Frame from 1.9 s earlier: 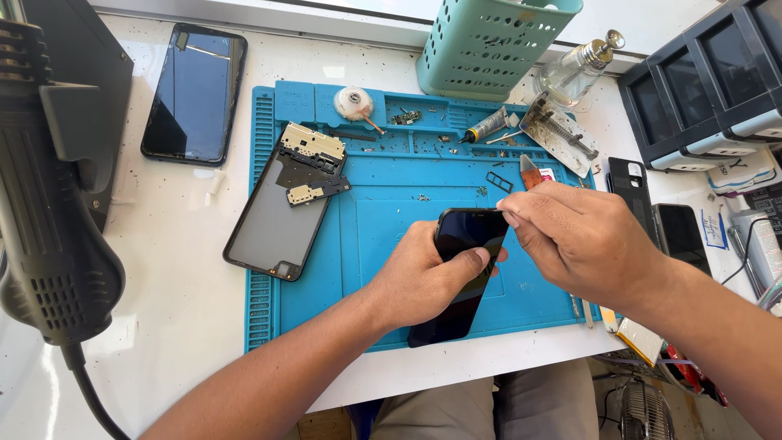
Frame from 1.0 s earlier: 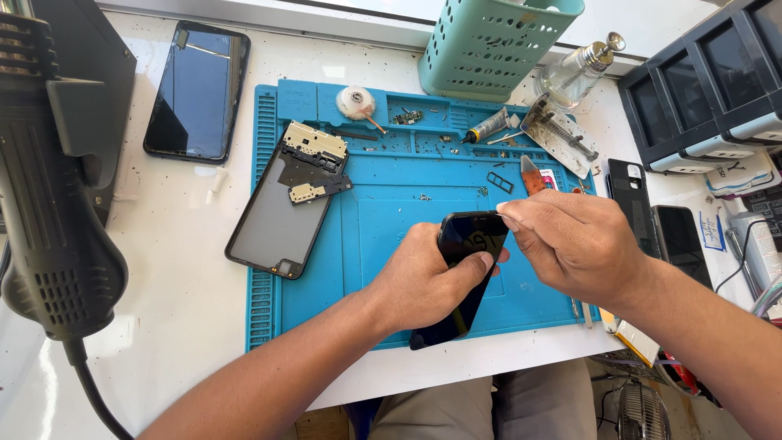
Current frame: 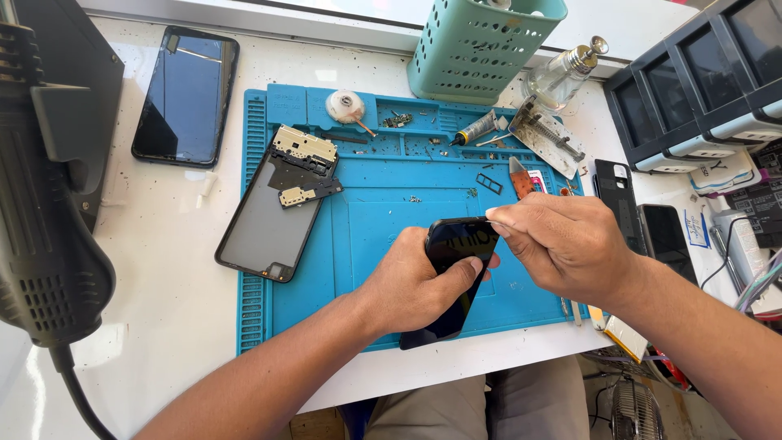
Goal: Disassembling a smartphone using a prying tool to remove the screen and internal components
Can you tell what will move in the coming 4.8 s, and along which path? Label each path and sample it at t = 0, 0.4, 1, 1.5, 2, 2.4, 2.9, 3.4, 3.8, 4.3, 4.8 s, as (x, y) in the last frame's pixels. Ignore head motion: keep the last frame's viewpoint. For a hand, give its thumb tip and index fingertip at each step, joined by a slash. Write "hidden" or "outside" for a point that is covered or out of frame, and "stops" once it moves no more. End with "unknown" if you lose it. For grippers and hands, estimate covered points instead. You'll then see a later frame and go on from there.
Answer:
black smartphone: (451, 279) (454, 278) (453, 278) (458, 282) (458, 282) (459, 283) (458, 284) (459, 284) (461, 284) (464, 283) (468, 286)
thin metal prying tool: (492, 221) (503, 226) (501, 230) (505, 239) (504, 239) (503, 240) (499, 241) (493, 242) (501, 245) (510, 245) (519, 250)
left hand: (474, 257)/(489, 274) (480, 263)/(499, 269) (478, 264)/(498, 268) (482, 272)/(501, 286) (482, 272)/(499, 288) (483, 273)/(502, 287) (482, 274)/(497, 289) (482, 277)/(496, 291) (488, 278)/(502, 291) (489, 275)/(506, 290) (499, 279)/(508, 289)
right hand: (507, 220)/(490, 219) (516, 238)/(503, 224) (517, 239)/(512, 229) (522, 246)/(517, 235) (518, 245)/(514, 234) (518, 248)/(512, 236) (513, 247)/(508, 235) (505, 248)/(501, 238) (516, 252)/(510, 243) (529, 248)/(525, 242) (539, 254)/(534, 252)

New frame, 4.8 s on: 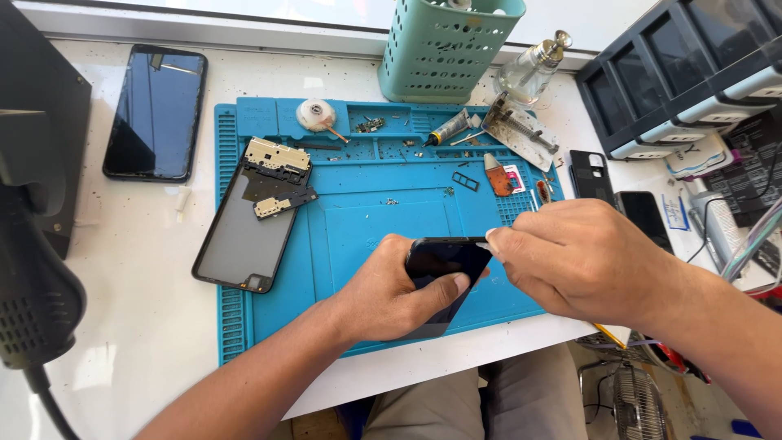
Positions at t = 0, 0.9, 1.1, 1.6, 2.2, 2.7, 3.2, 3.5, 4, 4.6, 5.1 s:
black smartphone: (439, 284) (445, 256) (447, 260) (451, 264) (447, 273) (448, 272) (452, 277) (448, 278) (448, 282) (456, 299) (458, 301)
thin metal prying tool: (485, 246) (486, 238) (484, 243) (477, 250) (472, 258) (472, 253) (471, 258) (469, 267) (472, 274) (489, 315) (490, 320)
left hand: (467, 275)/(479, 285) (484, 273)/(450, 235) (492, 281)/(454, 237) (489, 276)/(446, 249) (481, 274)/(439, 254) (476, 275)/(444, 260) (485, 281)/(447, 260) (482, 279)/(439, 265) (478, 278)/(441, 267) (491, 305)/(446, 298) (495, 309)/(446, 302)
right hand: (504, 248)/(499, 246) (500, 247)/(509, 259) (509, 254)/(503, 261) (502, 263)/(519, 280) (522, 250)/(522, 282) (497, 261)/(506, 279) (492, 270)/(506, 285) (492, 273)/(512, 295) (486, 280)/(501, 289) (506, 321)/(508, 298) (510, 325)/(506, 310)

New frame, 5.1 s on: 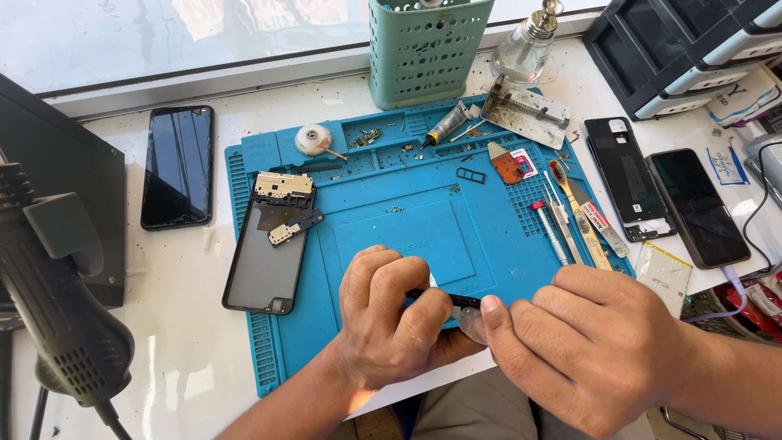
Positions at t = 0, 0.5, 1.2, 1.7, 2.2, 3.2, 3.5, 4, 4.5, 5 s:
black smartphone: (445, 307) (442, 303) (427, 292) (432, 300) (430, 302) (433, 300) (433, 298) (432, 290) (437, 287) (446, 287)
thin metal prying tool: (473, 324) (462, 315) (478, 280) (472, 302) (463, 313) (459, 309) (455, 306) (457, 296) (470, 288) (488, 297)
left hand: (481, 311)/(433, 309) (473, 296)/(432, 300) (463, 281)/(418, 280) (467, 294)/(424, 288) (471, 302)/(426, 292) (474, 301)/(427, 291) (475, 302)/(429, 289) (474, 286)/(425, 284) (477, 295)/(425, 284) (482, 301)/(435, 286)
right hand: (492, 327)/(490, 312) (478, 298)/(508, 325) (497, 295)/(480, 273) (496, 321)/(485, 293) (484, 322)/(480, 296) (479, 318)/(479, 300) (475, 308)/(479, 300) (474, 299)/(478, 288) (490, 292)/(494, 296) (511, 309)/(495, 284)

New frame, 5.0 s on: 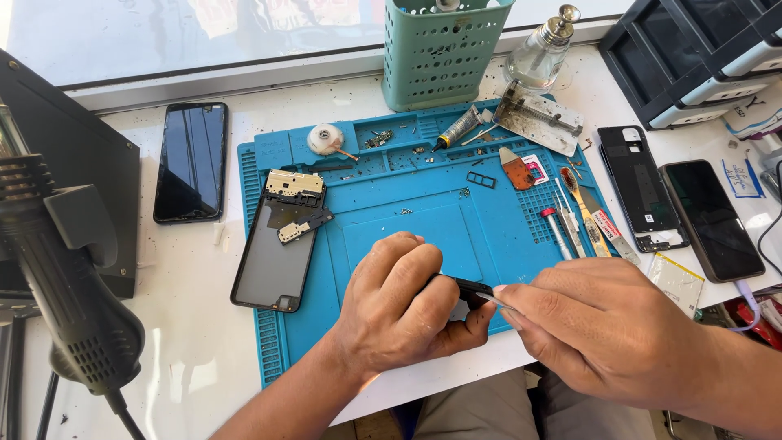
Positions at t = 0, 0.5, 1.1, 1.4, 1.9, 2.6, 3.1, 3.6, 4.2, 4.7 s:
black smartphone: (455, 291) (457, 312) (460, 315) (459, 314) (453, 309) (463, 308) (461, 306) (464, 308) stops
thin metal prying tool: (496, 302) (498, 320) (554, 302) (566, 320) (514, 349) (507, 347) (503, 348) (504, 347) (508, 349) (510, 350)
left hand: (490, 306)/(444, 289) (484, 316)/(443, 307) (483, 315)/(448, 311) (480, 313)/(445, 310) (489, 316)/(447, 299) (491, 320)/(451, 300) (491, 320)/(450, 297) (495, 315)/(452, 297) (497, 332)/(453, 302) (499, 327)/(454, 306)
right hand: (520, 315)/(504, 290) (518, 329)/(506, 323) (552, 350)/(530, 279) (559, 314)/(538, 301) (521, 349)/(518, 336) (512, 340)/(509, 330) (501, 339)/(503, 329) (502, 339)/(504, 330) (508, 345)/(511, 335) (502, 339)/(516, 343)

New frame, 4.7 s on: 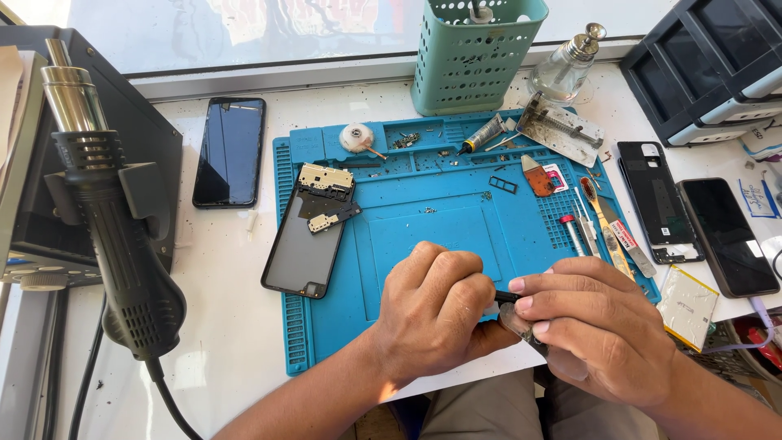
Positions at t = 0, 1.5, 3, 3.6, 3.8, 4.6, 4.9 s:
black smartphone: (495, 301) (496, 298) (500, 300) (496, 299) (495, 296) (491, 266) (495, 264)
thin metal prying tool: (534, 339) (522, 324) (528, 318) (540, 302) (524, 292) (560, 266) (560, 270)
left hand: (527, 314)/(483, 294) (526, 314)/(483, 288) (508, 299)/(486, 292) (521, 299)/(482, 291) (525, 295)/(479, 290) (508, 287)/(479, 217) (512, 292)/(484, 214)
right hand: (527, 328)/(541, 331) (533, 318)/(531, 319) (540, 309)/(537, 321) (541, 315)/(532, 305) (543, 304)/(533, 297) (561, 276)/(552, 273) (554, 277)/(546, 277)

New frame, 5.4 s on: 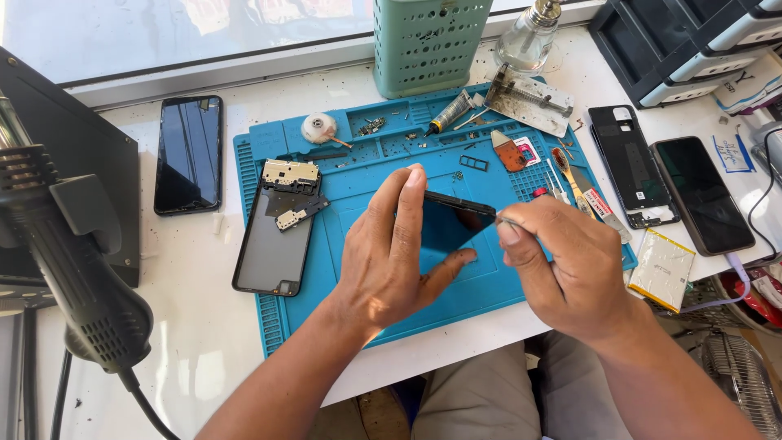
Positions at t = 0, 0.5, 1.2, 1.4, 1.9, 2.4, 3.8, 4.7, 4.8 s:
thin metal prying tool: (506, 221) (503, 207) (492, 238) (489, 246) (490, 247) (491, 234) (475, 235) (471, 240) (467, 243)
left hand: (473, 250)/(418, 178) (470, 246)/(453, 188) (467, 255)/(448, 202) (467, 260)/(449, 209) (471, 262)/(452, 213) (451, 247)/(456, 206) (445, 241)/(448, 201) stops
right hand: (510, 233)/(501, 227) (503, 216)/(493, 212) (491, 246)/(485, 233) (491, 253)/(484, 243) (492, 254)/(484, 246) (491, 245)/(483, 238) (476, 243)/(467, 240) (474, 244)/(469, 250) (473, 247)/(470, 256)

